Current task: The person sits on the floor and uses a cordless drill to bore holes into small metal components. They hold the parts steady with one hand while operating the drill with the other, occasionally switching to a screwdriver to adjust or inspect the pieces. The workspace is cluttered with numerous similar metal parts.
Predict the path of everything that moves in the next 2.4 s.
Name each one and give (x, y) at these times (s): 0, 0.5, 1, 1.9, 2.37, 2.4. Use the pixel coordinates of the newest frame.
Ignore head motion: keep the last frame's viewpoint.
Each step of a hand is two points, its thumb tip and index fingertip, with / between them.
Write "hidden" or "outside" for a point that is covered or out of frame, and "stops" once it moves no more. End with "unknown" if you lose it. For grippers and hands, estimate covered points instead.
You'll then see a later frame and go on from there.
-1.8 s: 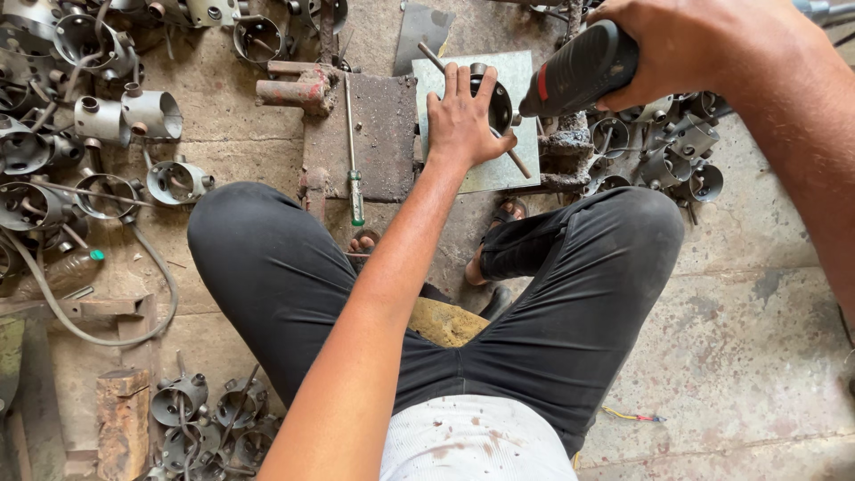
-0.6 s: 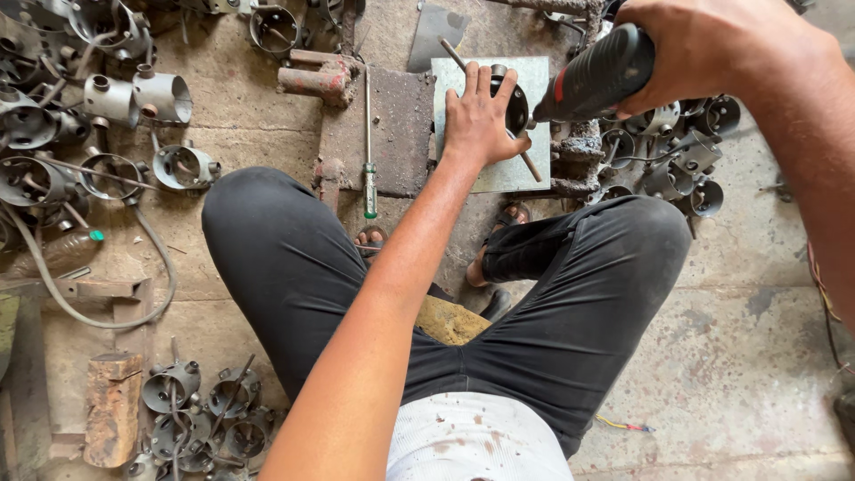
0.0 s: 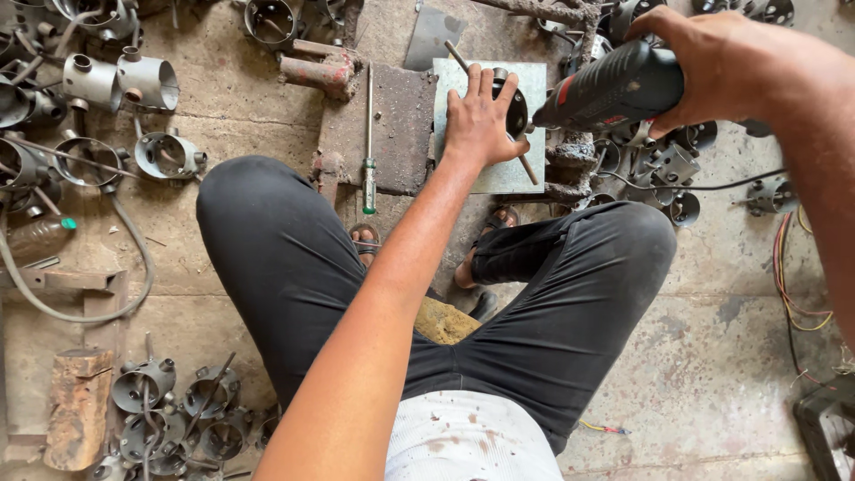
black power drill with red band: (611, 88) (607, 91) (600, 85) (610, 94) (636, 79) (632, 78)
metal ring with cross rod: (500, 108) (502, 109) (499, 106) (497, 116) (500, 128) (498, 124)
left hand: (520, 147)/(506, 74) (521, 146)/(508, 76) (522, 146)/(509, 76) (525, 148)/(513, 80) (521, 167)/(496, 80) (525, 165)/(491, 81)
right hand: (654, 135)/(632, 30) (646, 135)/(635, 28) (630, 129)/(629, 31) (635, 132)/(638, 32) (660, 122)/(683, 27) (654, 126)/(678, 30)

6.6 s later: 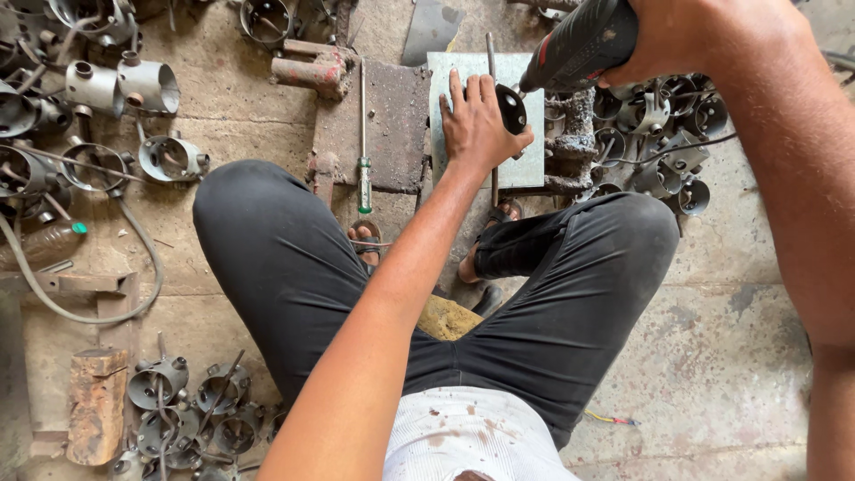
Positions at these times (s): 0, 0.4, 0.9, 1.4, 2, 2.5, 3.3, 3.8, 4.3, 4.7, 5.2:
black power drill with red band: hidden (582, 48) (576, 47) (576, 50) (583, 49) (604, 48) (612, 76) (600, 77) (605, 82) (586, 33) (581, 34)
metal ring with cross rod: (498, 114) (500, 113) (496, 113) (496, 113) (497, 111) (496, 114) (475, 100) (473, 99) (475, 102) (478, 108) (479, 109)
left hand: (523, 132)/(481, 75) (522, 133)/(481, 76) (520, 134)/(477, 78) (522, 133)/(480, 73) (521, 135)/(482, 73) (521, 142)/(486, 75) (521, 124)/(471, 61) (523, 121)/(470, 62) (528, 123)/(470, 64) (523, 126)/(472, 73) (524, 125)/(477, 73)

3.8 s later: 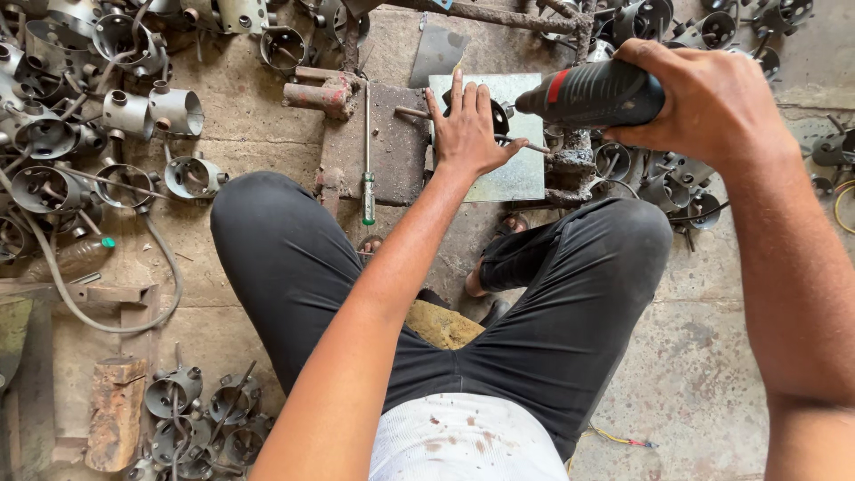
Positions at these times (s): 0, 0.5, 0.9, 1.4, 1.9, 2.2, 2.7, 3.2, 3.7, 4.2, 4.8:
black power drill with red band: (594, 95) (599, 99) (579, 55) (574, 56) (563, 62) stops
right hand: (612, 131)/(623, 51) (619, 135)/(622, 53) (600, 89)/(612, 5) (586, 99)/(623, 10) (585, 105)/(601, 5) (590, 102)/(597, 9) (594, 97)/(599, 9) (596, 101)/(594, 13) (599, 103)/(596, 18) (591, 96)/(595, 27) (593, 100)/(594, 28)

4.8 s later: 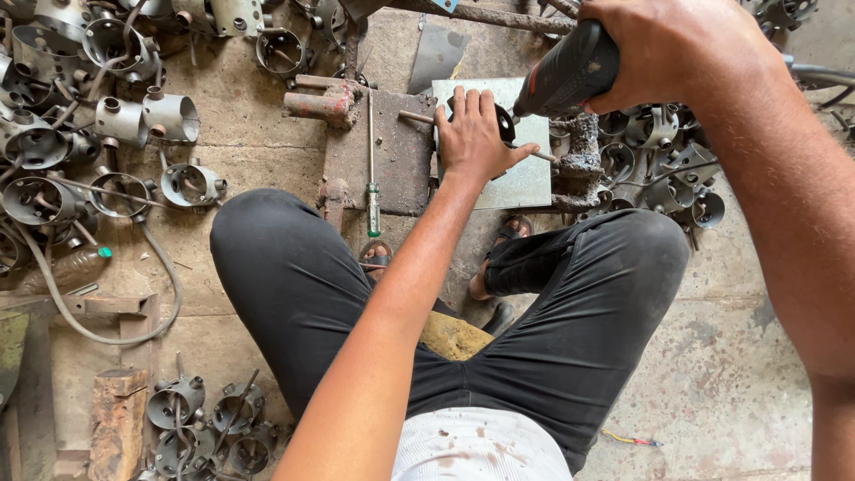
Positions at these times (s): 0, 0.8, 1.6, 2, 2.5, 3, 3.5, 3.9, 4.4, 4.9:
black power drill with red band: (568, 72) (574, 75) (562, 71) (563, 73) (568, 73) (639, 44) (588, 103) (582, 111) (586, 116) (546, 75)
left hand: (535, 151)/(480, 91) (531, 151)/(479, 93) (533, 148)/(482, 88) (531, 149)/(481, 89) (531, 148)/(482, 88) (527, 164)/(502, 102) (528, 153)/(466, 90) stops
right hand: (596, 107)/(598, 33) (619, 121)/(583, 1) (585, 106)/(585, 22) (589, 109)/(587, 23) (593, 113)/(590, 20) (669, 97)/outside (609, 147)/(624, 59) (601, 152)/(613, 68) (605, 150)/(625, 73) (574, 111)/(579, 33)

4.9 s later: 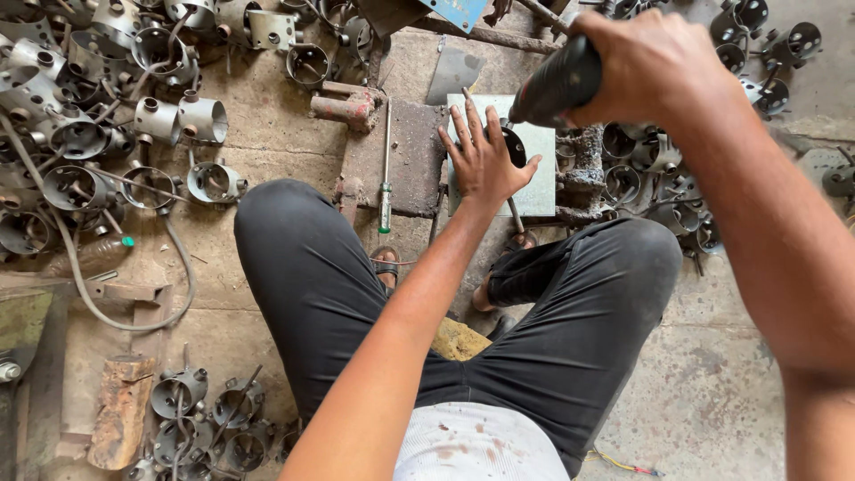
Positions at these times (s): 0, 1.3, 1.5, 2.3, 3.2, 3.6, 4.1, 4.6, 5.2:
black power drill with red band: (557, 86) (572, 84) (566, 82) (575, 91) (569, 91) (568, 93) (560, 88) (581, 87) (571, 89)
left hand: (535, 160)/(483, 106) (512, 172)/(503, 88) (511, 171)/(496, 85) (512, 171)/(489, 89) (512, 172)/(489, 89) (513, 173)/(489, 90) (507, 170)/(484, 86) (516, 171)/(491, 85) (517, 176)/(489, 91)
right hand: (583, 120)/(590, 47) (605, 113)/(600, 43) (603, 107)/(602, 33) (610, 108)/(605, 49) (606, 105)/(591, 50) (604, 113)/(591, 54) (593, 110)/(583, 52) (631, 120)/(591, 22) (592, 117)/(603, 65)

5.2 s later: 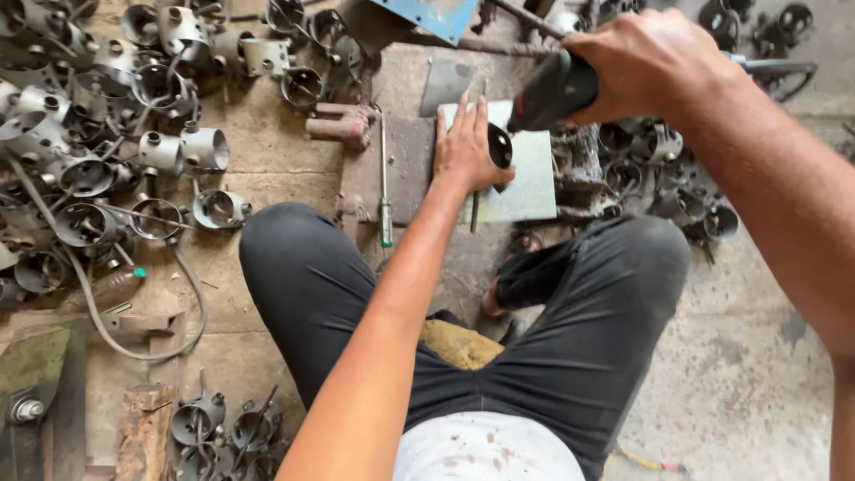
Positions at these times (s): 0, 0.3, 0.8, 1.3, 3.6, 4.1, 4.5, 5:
black power drill with red band: (554, 92) (558, 92) (565, 100) (641, 83) hidden hidden hidden (698, 246)
metal ring with cross rod: (488, 148) (487, 145) (480, 146) (473, 148) hidden (385, 105) stops
metal ring with cross rod: (219, 208) (219, 208) (219, 208) (219, 208) (219, 208) (219, 208) (212, 207) (317, 262)
right hand: (577, 117)/(584, 66) (580, 123)/(589, 67) (591, 124)/(584, 60) (667, 120)/(699, 56) unknown

